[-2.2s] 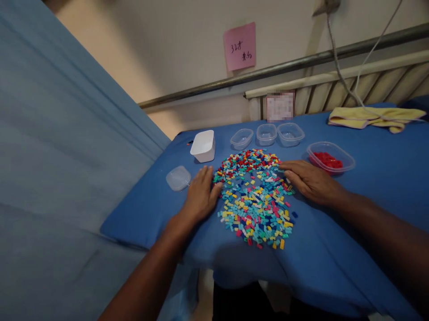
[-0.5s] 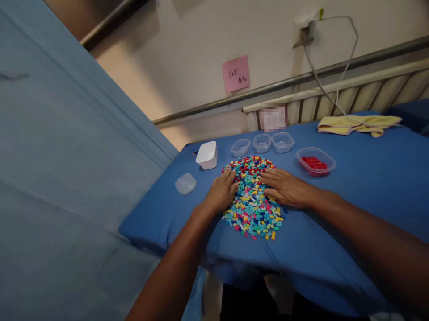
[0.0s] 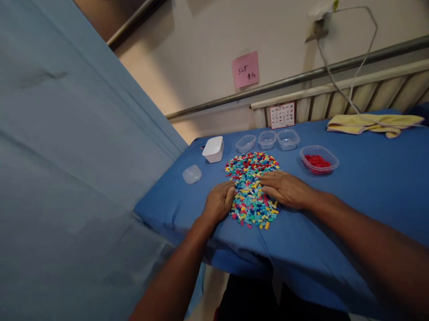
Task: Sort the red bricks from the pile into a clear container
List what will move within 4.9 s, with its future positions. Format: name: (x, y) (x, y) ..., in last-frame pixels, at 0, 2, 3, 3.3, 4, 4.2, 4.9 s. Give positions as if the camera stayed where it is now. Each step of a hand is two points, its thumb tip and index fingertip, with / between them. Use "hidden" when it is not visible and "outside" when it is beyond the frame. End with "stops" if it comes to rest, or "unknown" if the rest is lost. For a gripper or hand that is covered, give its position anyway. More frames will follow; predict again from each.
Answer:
small red brick: hidden hidden (236, 176) (233, 173) (250, 178) (263, 185) hidden
left hand: (234, 188)/(237, 183) (237, 178)/(242, 180) (230, 177)/(234, 177) (228, 174)/(233, 174) (247, 178)/(249, 178) (258, 185)/(262, 187) (222, 175)/(228, 176)
right hand: (261, 190)/(254, 185) (270, 180)/(261, 178) (276, 183)/(268, 179) (276, 185)/(268, 181) (265, 188)/(260, 184) (260, 189)/(259, 187) (265, 185)/(263, 186)

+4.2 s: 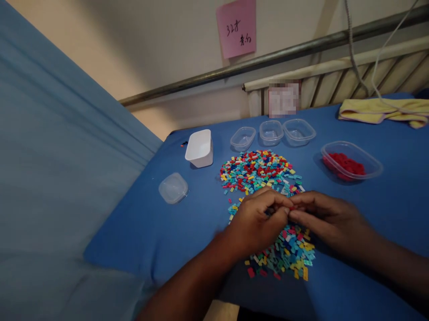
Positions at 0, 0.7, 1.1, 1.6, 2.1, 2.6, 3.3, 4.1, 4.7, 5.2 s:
small red brick: hidden (242, 188) (242, 188) (242, 188) (242, 188) (242, 188) (258, 192) (281, 197) (281, 195) (280, 190)
left hand: (288, 211)/(295, 213) (221, 189)/(229, 189) (238, 188)/(243, 189) (235, 187)/(241, 189) (235, 190)/(240, 190) (234, 192)/(240, 190) (243, 190)/(243, 194) (283, 200)/(283, 203) (285, 200)/(282, 198) (281, 191)/(285, 190)
right hand: (290, 216)/(284, 209) (293, 206)/(288, 206) (292, 207)/(289, 207) (293, 208)/(288, 209) (292, 209)/(287, 210) (295, 206)/(287, 205) (291, 210)/(285, 211) (284, 202)/(279, 198) (285, 201)/(282, 201) (284, 194)/(281, 194)

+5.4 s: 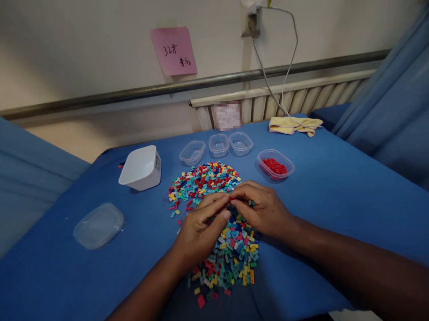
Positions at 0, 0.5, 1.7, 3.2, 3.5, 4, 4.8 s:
left hand: (229, 214)/(235, 198) (213, 203)/(213, 184) (174, 214)/(183, 207) (191, 210)/(197, 204) (192, 214)/(195, 210) (188, 214)/(194, 212) (184, 216)/(192, 209)
right hand: (234, 202)/(228, 202) (256, 178)/(250, 179) (252, 206)/(243, 206) stops

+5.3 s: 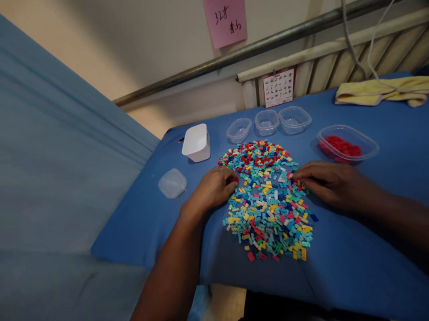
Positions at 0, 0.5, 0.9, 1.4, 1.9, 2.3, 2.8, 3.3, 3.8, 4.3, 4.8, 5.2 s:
small red brick: (237, 185) (240, 177) (243, 169) (339, 126) hidden hidden hidden hidden hidden hidden hidden hidden
left hand: (235, 184)/(239, 183) (236, 183)/(240, 185) (241, 171)/(244, 171) (334, 132)/(336, 132) (246, 136)/(248, 134) (215, 147)/(217, 143) (215, 148)/(219, 146) (217, 149)/(221, 147) stops
right hand: (301, 182)/(291, 182) (301, 182)/(291, 182) (299, 180)/(289, 182) (293, 179)/(286, 178) (298, 177)/(289, 178) (294, 179)/(287, 177) (264, 164)/(260, 165) (230, 178)/(227, 182) (265, 174)/(262, 177) (274, 180)/(270, 180) (257, 180)/(251, 183) (251, 180)/(248, 185)

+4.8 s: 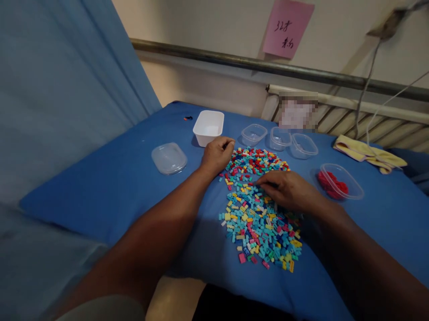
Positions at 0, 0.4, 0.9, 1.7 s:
right hand: (261, 185)/(253, 187) (254, 184)/(247, 188) (256, 177)/(247, 178) (248, 176)/(243, 179)

